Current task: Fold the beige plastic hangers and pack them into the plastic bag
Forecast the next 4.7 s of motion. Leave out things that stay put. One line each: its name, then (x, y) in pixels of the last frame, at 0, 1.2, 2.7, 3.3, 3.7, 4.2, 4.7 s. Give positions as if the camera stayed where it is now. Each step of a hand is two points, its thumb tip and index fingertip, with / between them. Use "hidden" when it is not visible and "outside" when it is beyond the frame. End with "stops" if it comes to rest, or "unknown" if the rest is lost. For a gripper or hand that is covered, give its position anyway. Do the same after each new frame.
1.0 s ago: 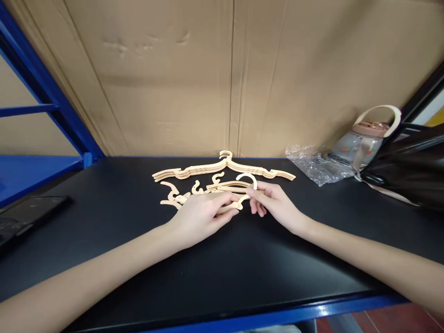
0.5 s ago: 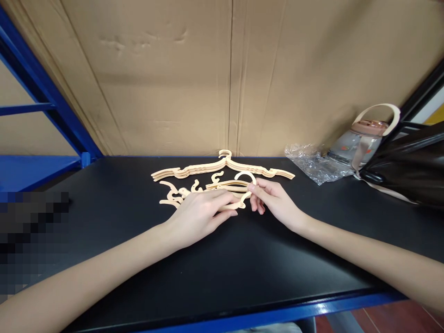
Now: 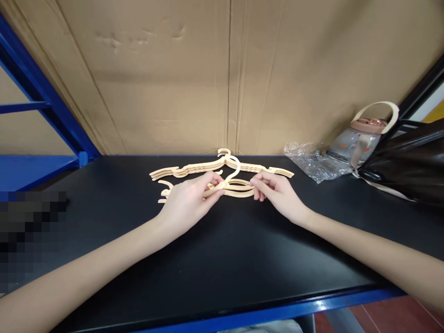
beige plastic hanger with hook: (226, 180) (219, 168) (230, 197) (233, 198) (236, 202) (237, 215) (237, 215)
beige hanger arm piece: (240, 194) (237, 201) (261, 205) (259, 204) (260, 206) (260, 214) (260, 215)
left hand: (223, 189)/(220, 186) (222, 180)/(222, 173) (236, 198)/(233, 202) (238, 201)/(238, 205) (239, 207)/(241, 209) (241, 221)/(239, 226) (245, 221)/(240, 227)
right hand: (251, 180)/(253, 190) (250, 209)/(251, 204) (244, 216)/(247, 215) (243, 217)/(249, 210) (242, 221)/(250, 218) (242, 234)/(246, 229) (240, 233)/(247, 231)

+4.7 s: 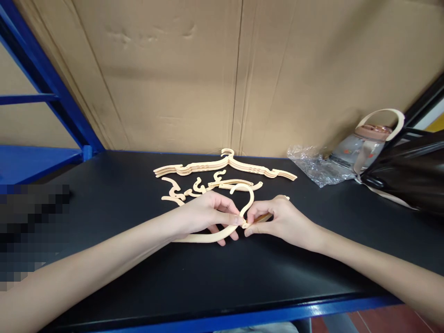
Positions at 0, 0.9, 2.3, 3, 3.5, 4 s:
beige plastic hanger with hook: (241, 216) (249, 197) (262, 200) stops
beige hanger arm piece: (264, 216) (260, 207) (269, 206) (284, 209) (299, 213) (293, 213)
beige notched hanger end piece: (174, 187) (174, 187) (174, 187) hidden hidden (195, 186)
left hand: (250, 222)/(244, 227) (247, 202)/(247, 204) (223, 186)/(229, 196) (194, 177)/(197, 179) (194, 173)/(197, 171) (202, 189)/(196, 186)
right hand: (244, 234)/(251, 231) (251, 208)/(241, 196) (269, 205)/(271, 201) (252, 217)/(253, 220) (242, 224)/(242, 225) (224, 236)/(221, 221)

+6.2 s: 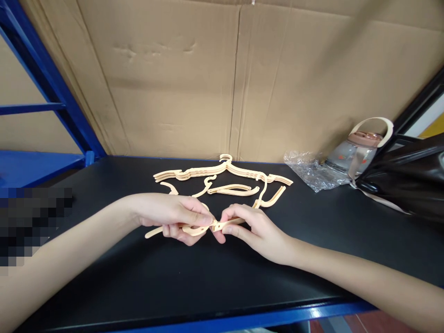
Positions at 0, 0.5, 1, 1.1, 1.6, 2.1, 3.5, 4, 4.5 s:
beige plastic hanger with hook: (258, 202) (255, 192) (267, 206) (266, 207) (255, 211) (253, 209) (256, 210) (259, 212) (262, 211)
beige hanger arm piece: (275, 198) (264, 187) (277, 194) (274, 194) (262, 195) (260, 195) (277, 210) (278, 211) (283, 212)
beige notched hanger end piece: (187, 229) (193, 268) (189, 228) (185, 226) (184, 247) (182, 247) (188, 255) (199, 248) (207, 243)
left hand: (215, 227)/(220, 244) (223, 277)/(225, 294) (215, 223)/(207, 240) (212, 217)/(209, 236) (211, 238)/(213, 262) (207, 240)/(212, 262) (216, 245)/(205, 267) unknown
right hand: (223, 227)/(223, 229) (230, 207)/(232, 213) (224, 221)/(226, 222) (221, 223)/(224, 225) (217, 247)/(219, 245) (216, 246)/(217, 243) (215, 252)/(219, 249) (215, 242)/(220, 241) (216, 244)/(220, 244)

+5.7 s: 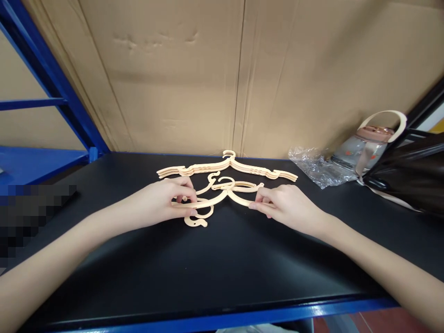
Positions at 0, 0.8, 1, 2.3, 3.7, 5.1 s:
beige hanger arm piece: (247, 203) (249, 206) (253, 206) (272, 211) (260, 198) (261, 197)
beige notched hanger end piece: hidden (157, 214) (157, 214) (158, 209) (161, 204) (162, 195)
beige notched hanger end piece: (212, 178) (212, 178) (212, 178) (287, 189) (295, 203) (295, 193)
left hand: (198, 210)/(191, 213) (191, 177)/(197, 176) (208, 191)/(200, 190) (282, 213)/(279, 208) (274, 199)/(272, 207) (273, 201)/(277, 189)
right hand: (251, 204)/(261, 209) (249, 201)/(261, 207) (257, 192)/(262, 198) (287, 187)/(292, 196) (285, 199)/(295, 206) (277, 204)/(300, 199)

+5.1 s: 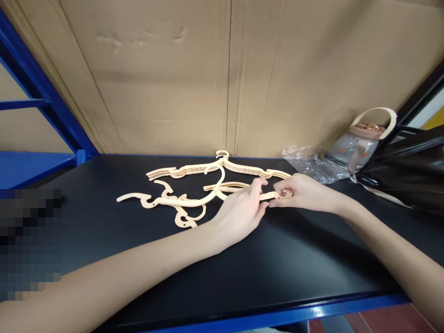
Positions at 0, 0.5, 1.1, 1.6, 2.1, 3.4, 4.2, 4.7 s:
beige plastic hanger with hook: (216, 191) (235, 136) (223, 150) (224, 156) stops
beige hanger arm piece: (251, 198) (256, 152) (243, 161) hidden hidden hidden hidden hidden
beige notched hanger end piece: (144, 200) (169, 153) (164, 165) hidden hidden hidden hidden hidden
beige notched hanger end piece: (286, 193) (287, 160) (270, 166) hidden hidden hidden hidden hidden
left hand: (263, 202)/(267, 189) (187, 154)/(181, 150) (178, 169)/(172, 167) (179, 169)/(176, 168) (175, 175)/(172, 171) (176, 176)/(170, 163) (176, 175)/(169, 163) (181, 175)/(175, 165)
right hand: (268, 204)/(291, 199) (273, 163)/(293, 172) (256, 167)/(267, 173) (257, 167)/(265, 173) (260, 171)/(265, 171) (265, 176)/(269, 165) stops

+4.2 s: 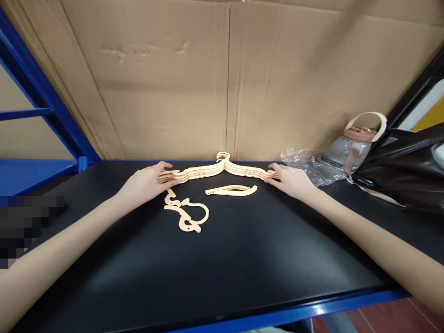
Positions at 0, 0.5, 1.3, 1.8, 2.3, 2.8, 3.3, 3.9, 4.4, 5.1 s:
left hand: (179, 180)/(172, 168) (184, 179)/(177, 170) (183, 177)/(177, 174) (182, 178)/(177, 170) (185, 178)/(178, 170) (185, 181)/(179, 170) (186, 181)/(178, 171) (184, 177)/(175, 169) (183, 189)/(188, 189) (193, 195)/(190, 200)
right hand: (267, 178)/(270, 170) (267, 178)/(270, 170) (266, 175)/(267, 171) (264, 174)/(264, 175) (265, 173)/(266, 176) (264, 176)/(266, 177) (264, 175)/(267, 177) (263, 173)/(265, 166) (253, 189)/(247, 187) (250, 195)/(245, 194)

